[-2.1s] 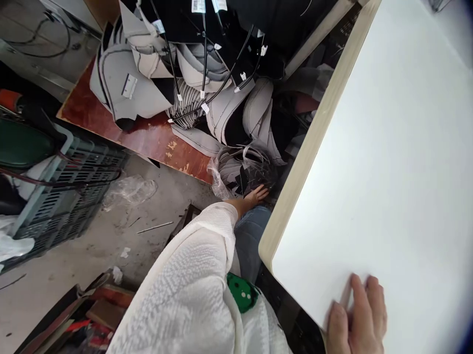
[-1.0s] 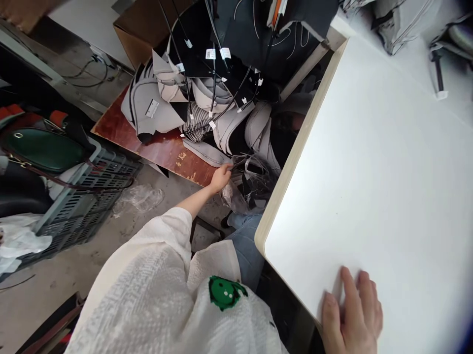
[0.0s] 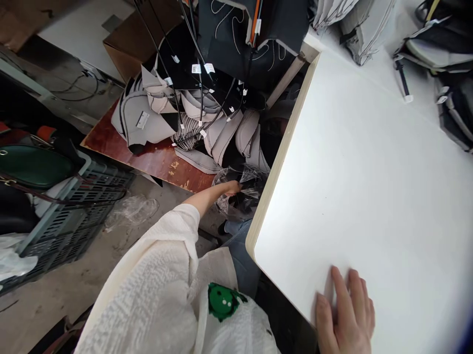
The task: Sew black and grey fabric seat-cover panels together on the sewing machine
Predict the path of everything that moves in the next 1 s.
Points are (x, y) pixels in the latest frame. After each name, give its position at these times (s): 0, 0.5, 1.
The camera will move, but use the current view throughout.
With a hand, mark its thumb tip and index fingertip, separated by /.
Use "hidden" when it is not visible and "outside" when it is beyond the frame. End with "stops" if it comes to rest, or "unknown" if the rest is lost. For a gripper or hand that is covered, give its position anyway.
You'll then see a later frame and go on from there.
left hand: (244, 186)/(242, 188) (245, 164)/(248, 175) (232, 161)/(231, 162)

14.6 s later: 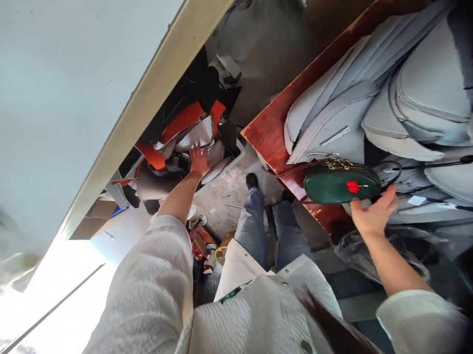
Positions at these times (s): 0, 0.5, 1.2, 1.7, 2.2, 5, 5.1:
right hand: (349, 200)/(392, 187) (320, 203)/(318, 191) (289, 204)/(285, 191) (287, 213)/(281, 203) (277, 212)/(269, 204) unknown

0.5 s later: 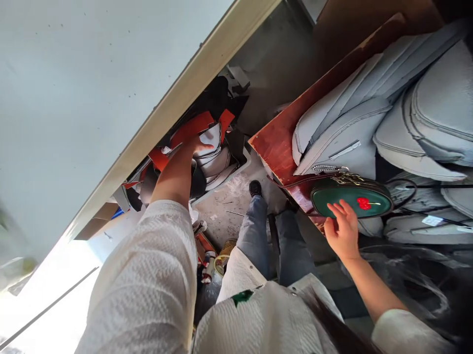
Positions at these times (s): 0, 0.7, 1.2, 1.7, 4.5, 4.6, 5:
right hand: (328, 218)/(326, 205) (295, 217)/(291, 202) (292, 225)/(286, 215) (282, 224)/(274, 214) unknown

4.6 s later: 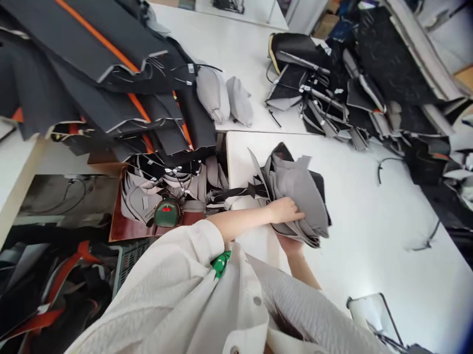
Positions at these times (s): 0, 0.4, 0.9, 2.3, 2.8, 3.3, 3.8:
stack of grey and black fabric panels: (294, 195) (316, 189) (306, 187) hidden hidden hidden hidden
large grey fabric panel with black backing: hidden (267, 223) (255, 218) (94, 198) (61, 246) (91, 270) (82, 253)
black fabric strip: (232, 194) (249, 181) (249, 181) (157, 242) hidden hidden hidden
small grey and black fabric piece: hidden hidden hidden (142, 244) (129, 274) stops
left hand: (295, 215)/(301, 216) (295, 206)/(314, 204) (260, 218)/(251, 199) (117, 267)/(117, 263) (69, 301)/(95, 279) (34, 311)/(68, 279) (33, 333)/(61, 292)
right hand: (266, 225)/(262, 219) (278, 249)/(269, 250) (270, 190)/(271, 177) (106, 204)/(118, 189) (69, 244)/(56, 247) (101, 270)/(102, 262) (98, 265)/(102, 258)

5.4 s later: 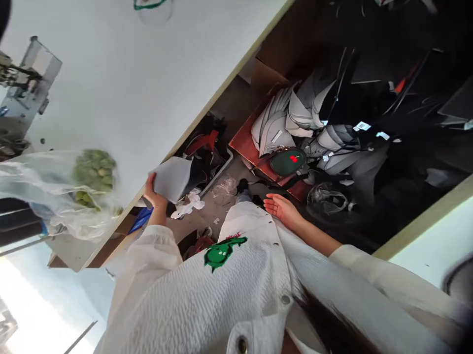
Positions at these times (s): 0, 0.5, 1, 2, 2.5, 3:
large grey fabric panel with black backing: (174, 178) (174, 172) (173, 166) (199, 167) stops
small grey and black fabric piece: (243, 186) (243, 186) (243, 186) (261, 194) (263, 196) (233, 192)
right hand: (272, 198)/(268, 196) (276, 210)/(274, 207) (268, 215)/(267, 218) (282, 208)/(275, 204) (283, 204)/(280, 208) (268, 198)/(264, 199)

